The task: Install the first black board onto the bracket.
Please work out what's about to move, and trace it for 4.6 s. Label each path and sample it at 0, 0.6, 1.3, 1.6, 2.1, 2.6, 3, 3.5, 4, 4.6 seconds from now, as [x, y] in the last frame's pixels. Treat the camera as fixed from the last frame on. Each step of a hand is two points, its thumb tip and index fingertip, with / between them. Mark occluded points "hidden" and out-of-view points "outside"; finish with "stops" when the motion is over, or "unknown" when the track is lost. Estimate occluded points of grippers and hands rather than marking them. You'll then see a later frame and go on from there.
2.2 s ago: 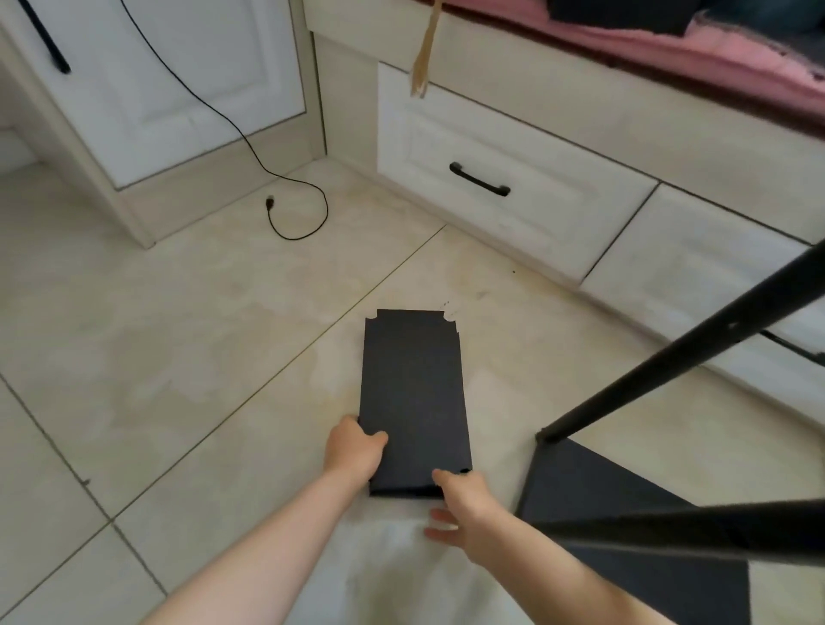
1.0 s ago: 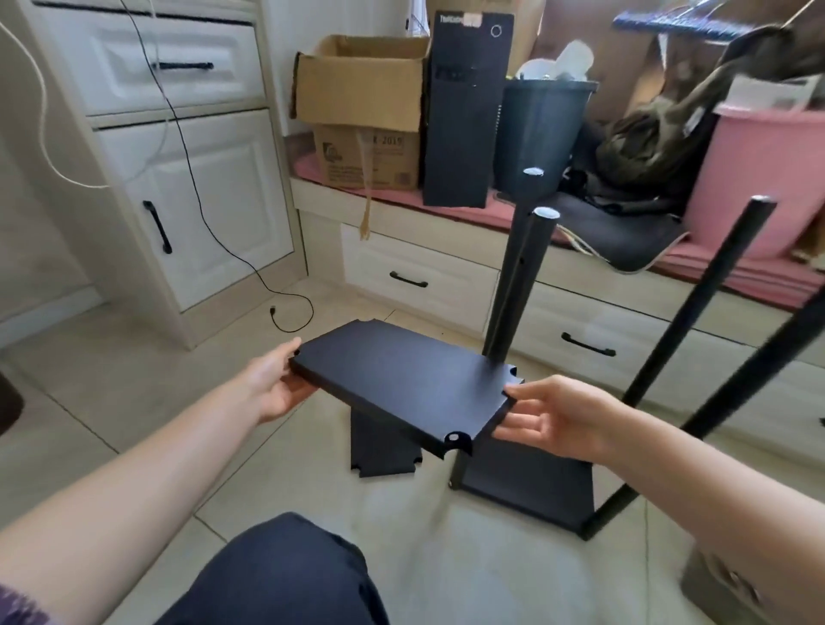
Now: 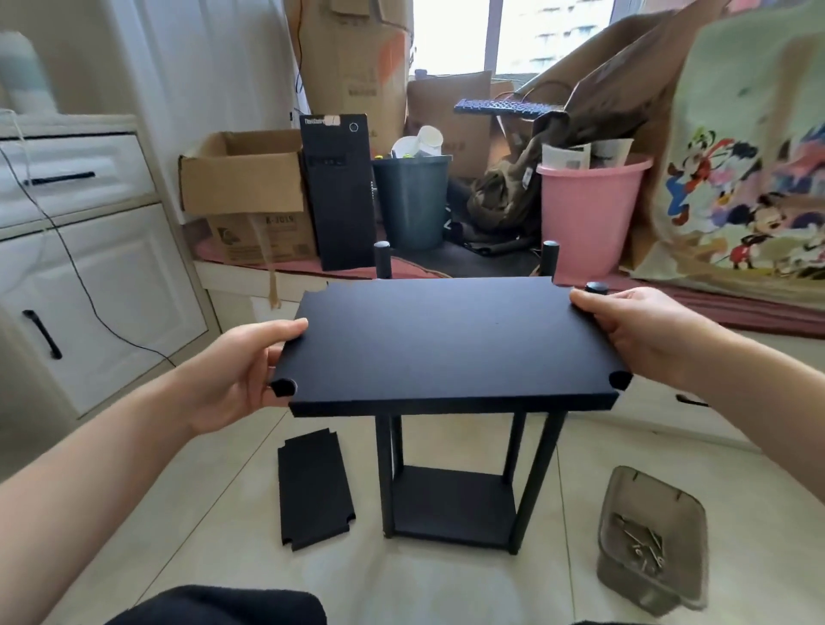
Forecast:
black notched board: [447, 340] [489, 220] [477, 265] [486, 265] [481, 271] [477, 278] [474, 295] [473, 300] [471, 328] [466, 336]
left hand: [303, 324]/[325, 333] [374, 193]/[370, 210] [390, 243]/[394, 255] [396, 243]/[404, 249] [394, 252]/[398, 267] [386, 263]/[396, 271] [386, 269]/[392, 279] [388, 280]/[392, 291] [387, 310]/[392, 319] [385, 322]/[390, 330]
right hand: [564, 299]/[564, 321] [581, 204]/[579, 216] [558, 242]/[556, 255] [563, 244]/[562, 254] [558, 248]/[554, 257] [556, 260]/[555, 272] [567, 297]/[558, 306] [562, 301]/[556, 307] [553, 322]/[552, 332] [548, 327]/[546, 335]

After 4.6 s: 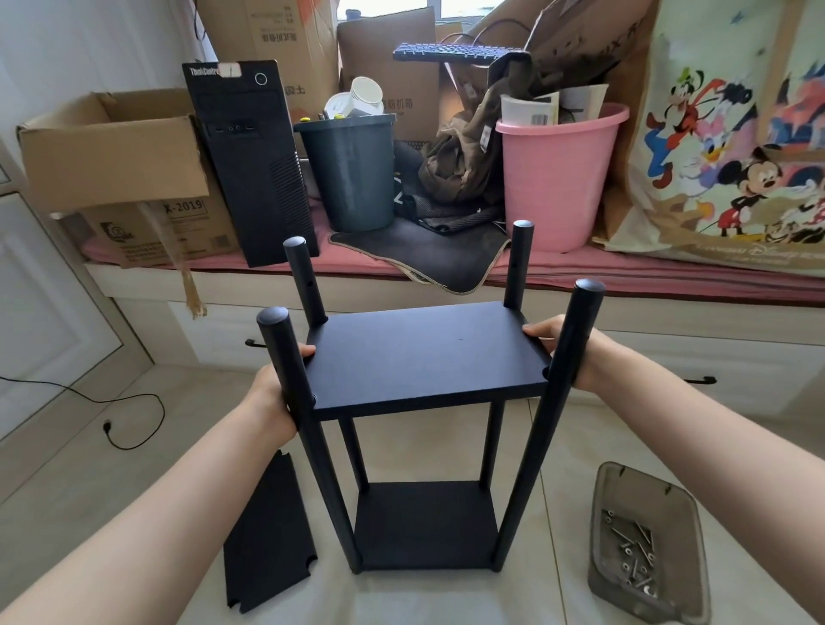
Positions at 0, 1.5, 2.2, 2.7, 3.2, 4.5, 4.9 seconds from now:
black notched board: [424, 354] [429, 408] [427, 421] [427, 423] [425, 429] [436, 445] [451, 435]
black four-post bracket with base shelf: [425, 523] [425, 523] [425, 523] [425, 523] [425, 523] [433, 544] [445, 543]
left hand: [316, 346]/[323, 357] [333, 401]/[338, 410] [336, 414]/[340, 425] [335, 414]/[341, 424] [336, 418]/[343, 428] [311, 442]/[321, 444] [412, 510]/[415, 496]
right hand: [524, 331]/[523, 342] [517, 393]/[515, 400] [513, 405]/[509, 414] [515, 407]/[508, 414] [512, 414]/[507, 421] [531, 450]/[524, 453] [555, 475]/[535, 475]

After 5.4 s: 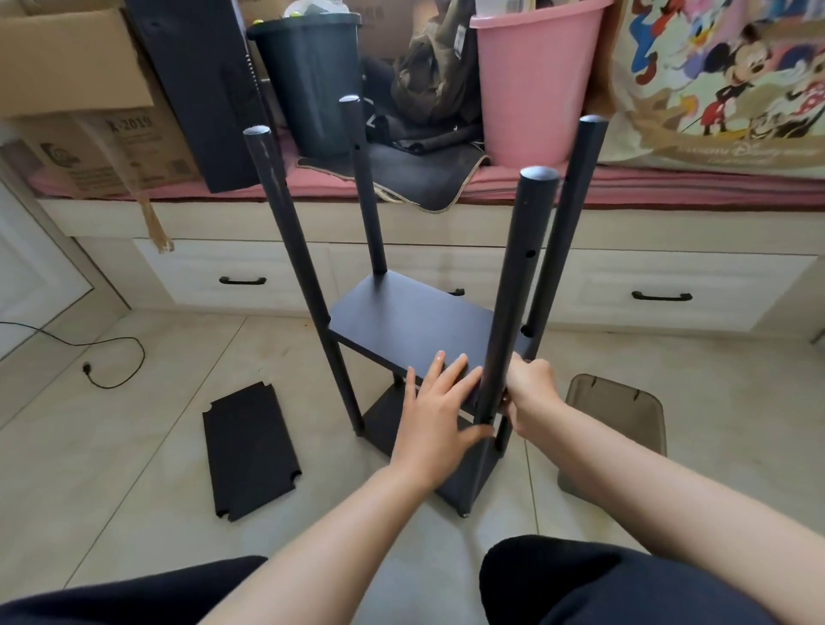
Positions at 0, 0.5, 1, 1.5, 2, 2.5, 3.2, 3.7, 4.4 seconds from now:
black notched board: [423, 332] [415, 331] [406, 332] [402, 331] [398, 334] [411, 343] [406, 346] [400, 344] [397, 334]
black four-post bracket with base shelf: [458, 470] [451, 473] [439, 457] [432, 455] [433, 457] [422, 461] [425, 461] [417, 461] [404, 450]
left hand: [491, 424]/[482, 359] [482, 426]/[476, 370] [437, 423]/[440, 369] [413, 375]/[401, 362] [406, 382]/[404, 366] [398, 388]/[390, 378] [410, 461]/[401, 373] [395, 440]/[387, 372] [350, 423]/[360, 375]
right hand: [509, 358]/[499, 367] [499, 364]/[485, 369] [472, 370]/[465, 369] [469, 369]/[465, 372] [512, 337]/[496, 332] [491, 352]/[475, 327] [487, 349]/[474, 340] [481, 350]/[468, 346] [462, 389]/[448, 354]

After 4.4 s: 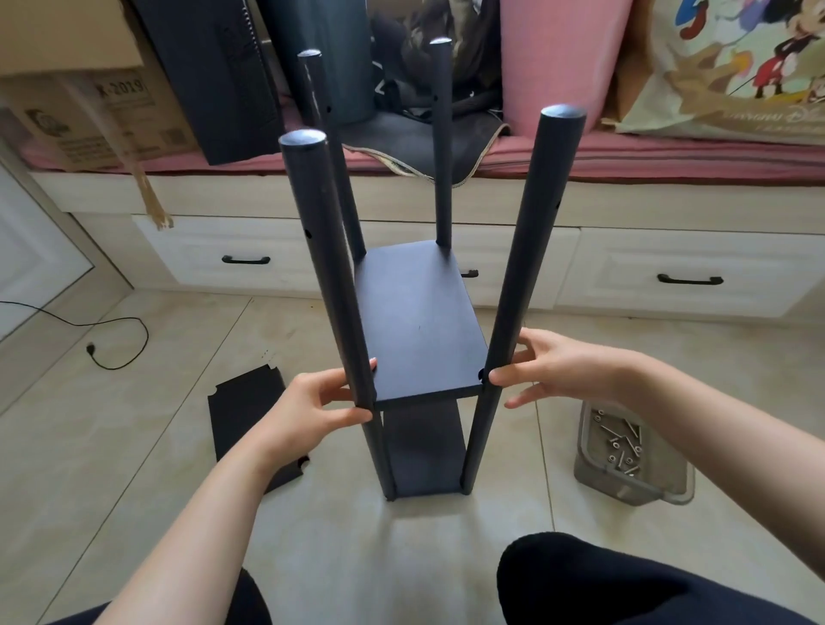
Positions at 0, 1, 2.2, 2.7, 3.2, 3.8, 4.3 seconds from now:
black notched board: [418, 321] [402, 304] [386, 305] [428, 303] [422, 315] [426, 316] [421, 320]
black four-post bracket with base shelf: [424, 446] [403, 430] [411, 433] [426, 426] [419, 438] [429, 419] [423, 421]
left hand: [366, 417]/[377, 365] [334, 376]/[336, 350] [441, 383]/[362, 338] [421, 394]/[361, 337] [390, 369]/[338, 343] [372, 362]/[343, 341] [360, 359]/[350, 344]
right hand: [491, 384]/[473, 343] [441, 373]/[427, 351] [428, 318]/[429, 333] [434, 334]/[436, 342] [412, 357]/[407, 369] [509, 321]/[508, 334] [513, 304]/[519, 287]

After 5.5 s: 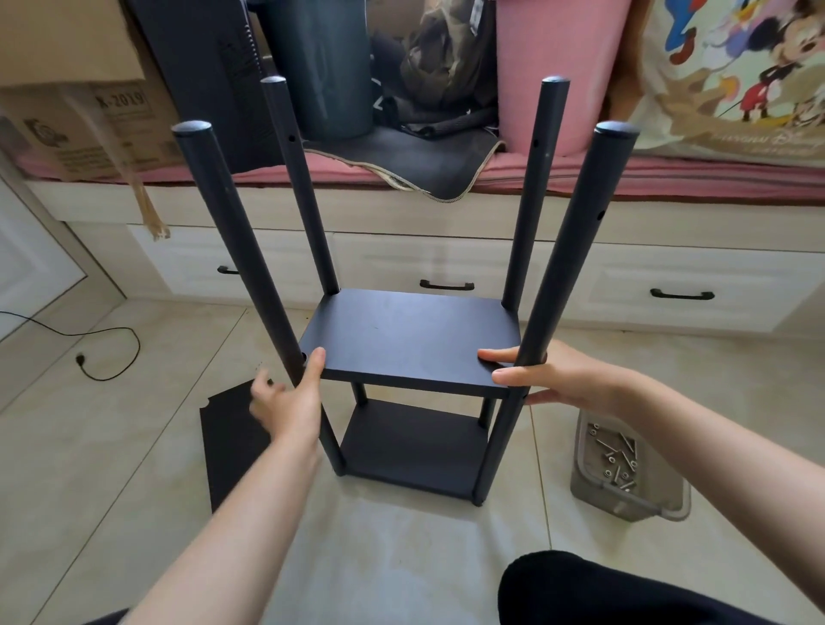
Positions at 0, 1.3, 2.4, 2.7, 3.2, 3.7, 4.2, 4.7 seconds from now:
black notched board: [412, 336] [401, 343] [423, 342] [434, 342] [430, 342] [428, 340] [420, 340] [415, 342]
black four-post bracket with base shelf: [412, 447] [432, 462] [392, 440] stops
translucent gray plastic hardware tub: [627, 464] [627, 464] [633, 444] [600, 463] [569, 497] stops
left hand: [323, 350]/[282, 368] [427, 362]/[433, 352] [458, 374]/[464, 356] [474, 377]/[478, 372] [478, 388]/[480, 382] [482, 394]/[474, 385] [487, 393]/[473, 371] [488, 392]/[481, 372]
right hand: [489, 377]/[474, 352] [491, 378]/[503, 360] [596, 486]/[592, 492] [560, 517]/[568, 534] [559, 488]/[557, 495] [572, 492]/[558, 481] [542, 442]/[540, 439] [541, 453]/[539, 456]

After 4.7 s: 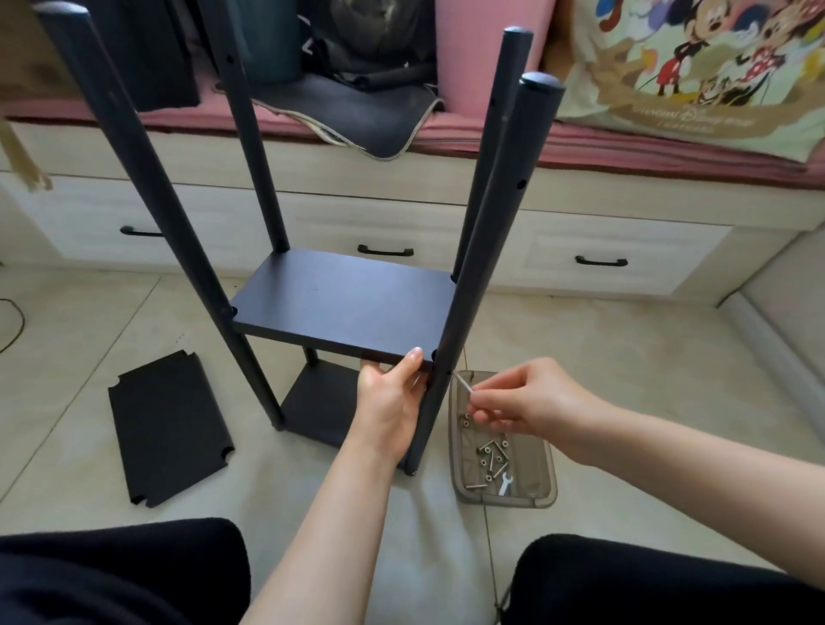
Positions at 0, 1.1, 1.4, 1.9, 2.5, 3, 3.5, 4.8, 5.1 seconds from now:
silver screw: [464, 383] [451, 377] [450, 375] [446, 376] hidden hidden hidden hidden hidden
left hand: [422, 352]/[416, 333] [423, 352]/[409, 339] [423, 350]/[407, 336] [423, 349]/[404, 335] [420, 348]/[401, 336] [423, 349]/[404, 335] [420, 347]/[401, 335] [379, 325]/[373, 307] [379, 321]/[372, 304]
right hand: [471, 407]/[470, 410] [455, 385]/[450, 383] [451, 382]/[451, 381] [446, 382]/[445, 354] [446, 378]/[439, 348] [442, 380]/[438, 343] [443, 380]/[445, 350] [442, 377]/[444, 333] [442, 381]/[439, 314]

